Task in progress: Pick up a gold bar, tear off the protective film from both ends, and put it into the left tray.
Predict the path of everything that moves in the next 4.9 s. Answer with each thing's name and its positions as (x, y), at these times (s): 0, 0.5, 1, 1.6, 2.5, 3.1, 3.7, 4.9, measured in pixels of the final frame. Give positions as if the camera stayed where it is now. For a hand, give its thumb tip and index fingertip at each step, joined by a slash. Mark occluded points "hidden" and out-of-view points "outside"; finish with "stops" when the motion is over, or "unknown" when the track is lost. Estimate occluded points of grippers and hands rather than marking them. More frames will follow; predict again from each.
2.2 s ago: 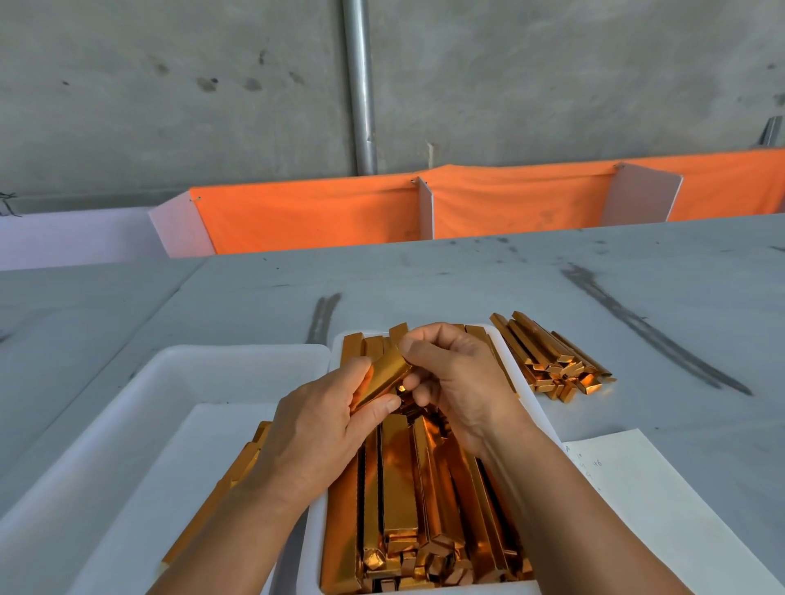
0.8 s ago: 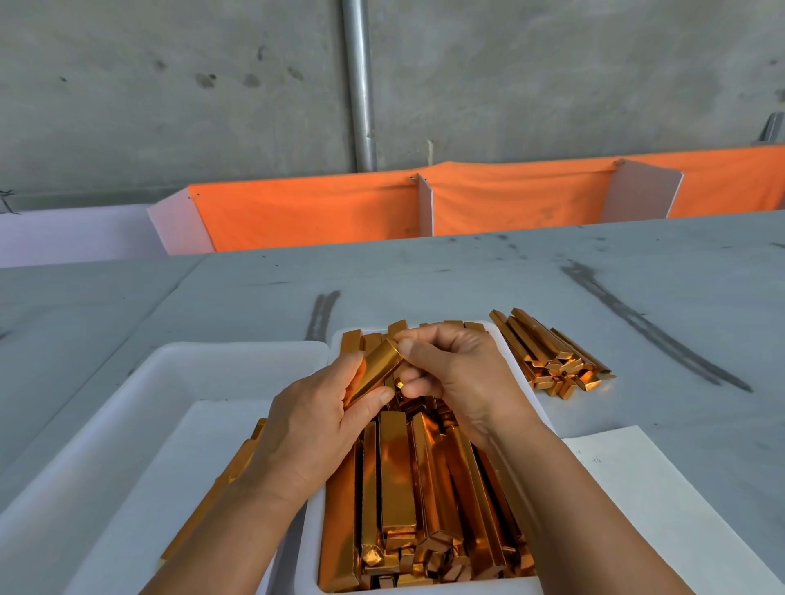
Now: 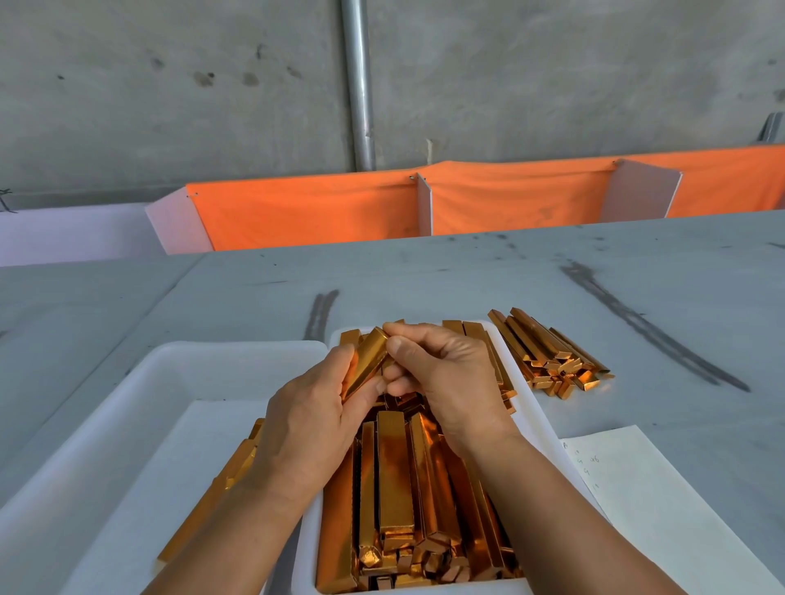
left hand: (386, 380)/(362, 357) (387, 379)/(367, 348) (393, 386)/(372, 359) (391, 381)/(365, 354) (392, 383)/(368, 361) (392, 383)/(372, 359) (377, 373)/(358, 323) (380, 378)/(351, 359)
right hand: (393, 342)/(382, 326) (399, 334)/(383, 326) (400, 345)/(390, 337) (393, 342)/(386, 335) (389, 344)/(388, 349) (387, 340)/(380, 335) (423, 327)/(417, 332) (390, 356)/(380, 338)

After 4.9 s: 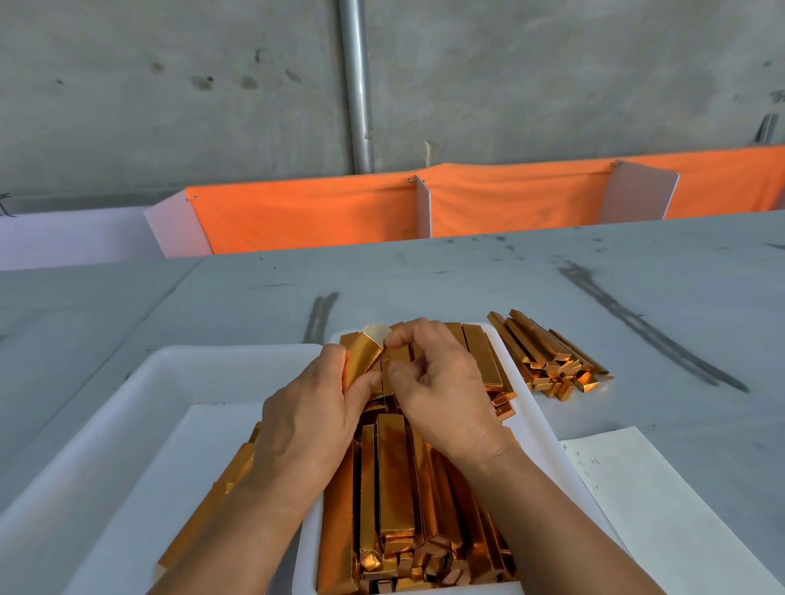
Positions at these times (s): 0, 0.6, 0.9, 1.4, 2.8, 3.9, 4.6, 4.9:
slim gold foil box: (359, 361) (378, 373) stops
left hand: (380, 381)/(351, 362) (399, 394)/(373, 383) (393, 391)/(366, 378) (392, 392)/(367, 379) (399, 393)/(370, 392) (396, 393)/(374, 386) (394, 390)/(372, 381) (398, 391)/(373, 377)
right hand: (389, 359)/(380, 341) (417, 368)/(392, 371) (410, 356)/(381, 332) (394, 365)/(376, 349) (389, 348)/(390, 348) (399, 350)/(386, 347) (395, 340)/(390, 352) (396, 342)/(394, 350)

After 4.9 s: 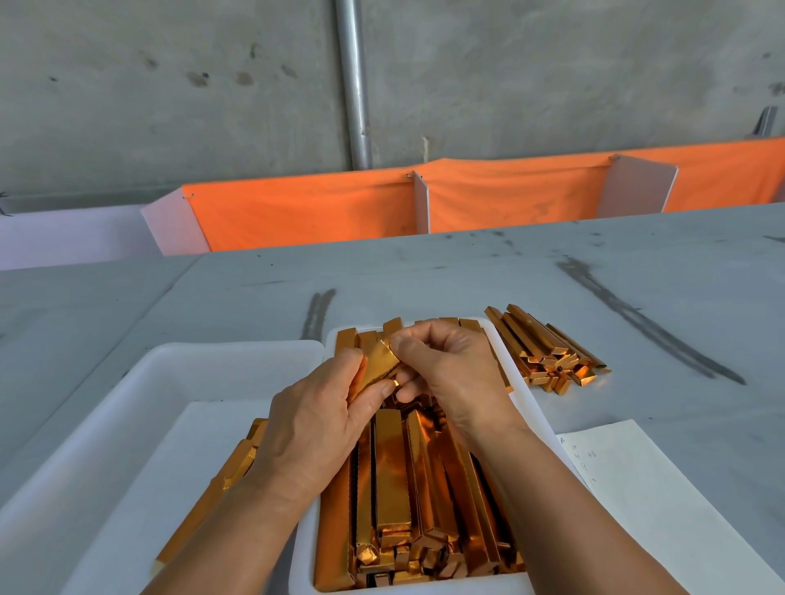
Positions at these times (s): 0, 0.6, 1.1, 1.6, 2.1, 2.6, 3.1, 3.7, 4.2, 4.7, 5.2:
slim gold foil box: (374, 368) (367, 365) (360, 364) (399, 427) (441, 465) stops
slim gold foil box: hidden hidden hidden hidden hidden hidden (235, 493) (324, 402) (388, 386) (374, 365) (381, 367)
left hand: (394, 386)/(369, 373) (387, 380)/(363, 370) (383, 379)/(360, 371) (346, 348)/(354, 342) (250, 313)/(258, 297) (273, 468)/(245, 470) (249, 427)/(249, 451) (341, 339)/(352, 344) (432, 400)/(406, 358) (400, 379)/(372, 361) (399, 388)/(374, 355)
right hand: (391, 337)/(389, 345) (390, 344)/(374, 333) (375, 349)/(367, 340) (413, 356)/(395, 367) (431, 385)/(417, 406) (444, 359)/(429, 356) (438, 359)/(423, 357) (427, 355)/(410, 348) (417, 353)/(409, 366) (425, 342)/(419, 345) (414, 355)/(402, 344)

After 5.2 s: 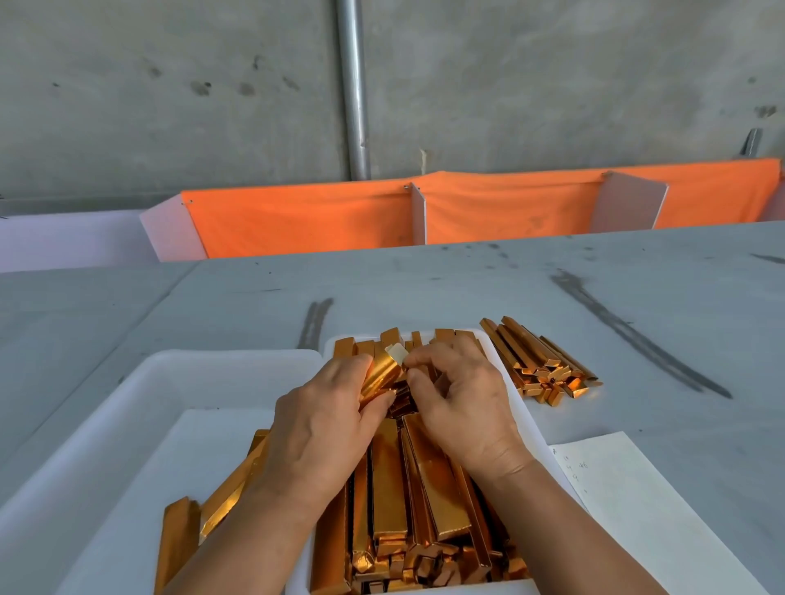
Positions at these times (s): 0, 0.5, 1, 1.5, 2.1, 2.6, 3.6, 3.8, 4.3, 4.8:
slim gold foil box: (379, 377) (388, 387) (391, 386) (392, 390) (380, 383) (379, 380) (386, 374) (383, 376) (392, 373) (396, 379)
left hand: (397, 398)/(373, 365) (404, 403)/(387, 365) (407, 404)/(393, 362) (410, 414)/(400, 368) (404, 396)/(384, 357) (406, 390)/(386, 357) (405, 393)/(381, 367) (409, 389)/(392, 344) (408, 389)/(389, 343) (412, 397)/(397, 346)
right hand: (412, 365)/(400, 355) (413, 378)/(396, 381) (419, 361)/(406, 357) (416, 368)/(410, 369) (405, 368)/(390, 356) (399, 369)/(387, 348) (411, 361)/(398, 346) (404, 366)/(391, 351) (436, 342)/(419, 333) (412, 356)/(404, 359)

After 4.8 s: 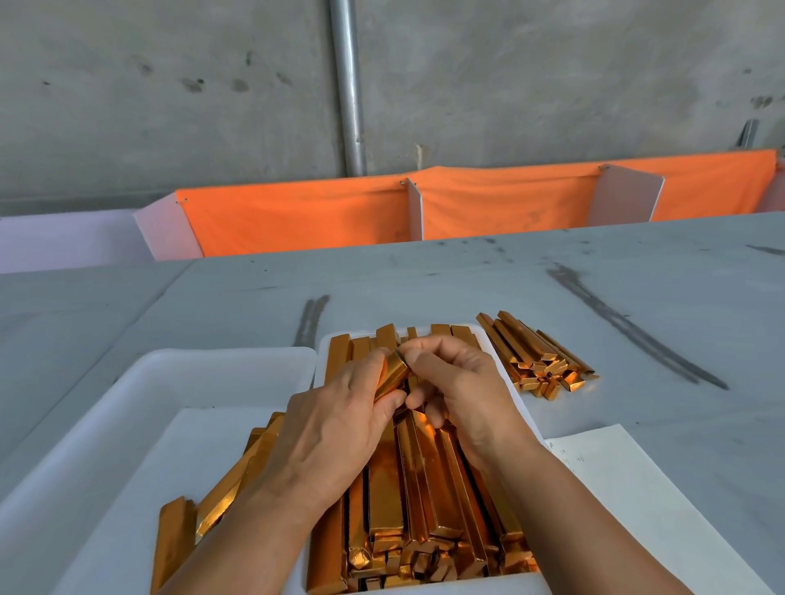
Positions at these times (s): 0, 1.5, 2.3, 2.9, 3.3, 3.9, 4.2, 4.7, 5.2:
slim gold foil box: (390, 375) (389, 383) (386, 379) (387, 384) (384, 364) (368, 364) (342, 355) (357, 367) (374, 384)
left hand: (406, 394)/(391, 342) (409, 398)/(393, 345) (406, 391)/(387, 343) (408, 397)/(390, 345) (381, 382)/(350, 320) (394, 388)/(383, 346) (371, 356)/(351, 363) (383, 381)/(343, 394) (400, 400)/(364, 399)
right hand: (406, 352)/(398, 355) (411, 364)/(400, 358) (412, 364)/(395, 353) (398, 364)/(394, 366) (443, 340)/(435, 340) (407, 357)/(401, 358) (412, 354)/(407, 349) (400, 364)/(385, 350) (402, 387)/(382, 388)

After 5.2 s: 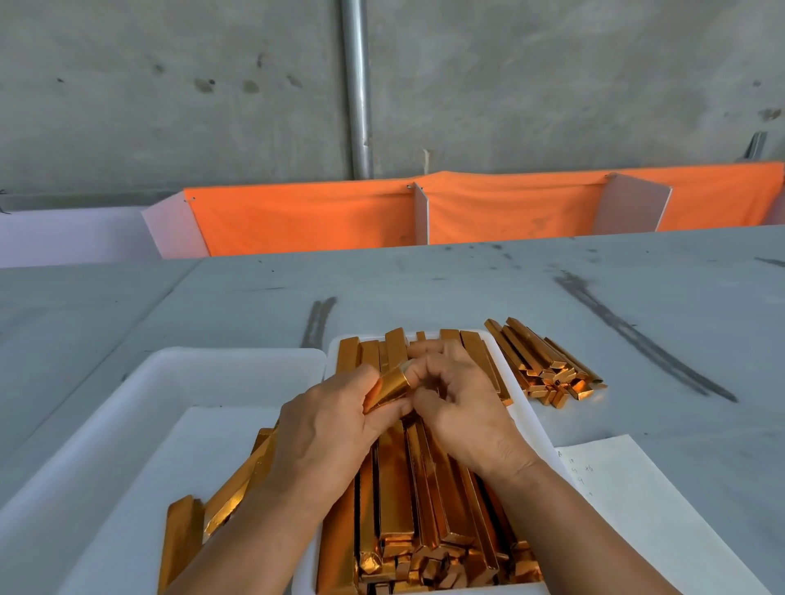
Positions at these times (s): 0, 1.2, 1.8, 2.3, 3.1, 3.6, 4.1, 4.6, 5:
left hand: (413, 405)/(376, 402) (413, 398)/(373, 403) (403, 387)/(377, 381) (411, 390)/(387, 364) (409, 388)/(386, 368) (426, 402)/(393, 387) (429, 406)/(400, 377) (429, 405)/(402, 373) (431, 408)/(406, 371)
right hand: (413, 391)/(394, 392) (401, 367)/(391, 363) (397, 373)/(386, 347) (402, 369)/(391, 358) (405, 367)/(385, 356) (434, 343)/(409, 356) (410, 357)/(406, 368) (417, 354)/(414, 371) (416, 358)/(414, 368)

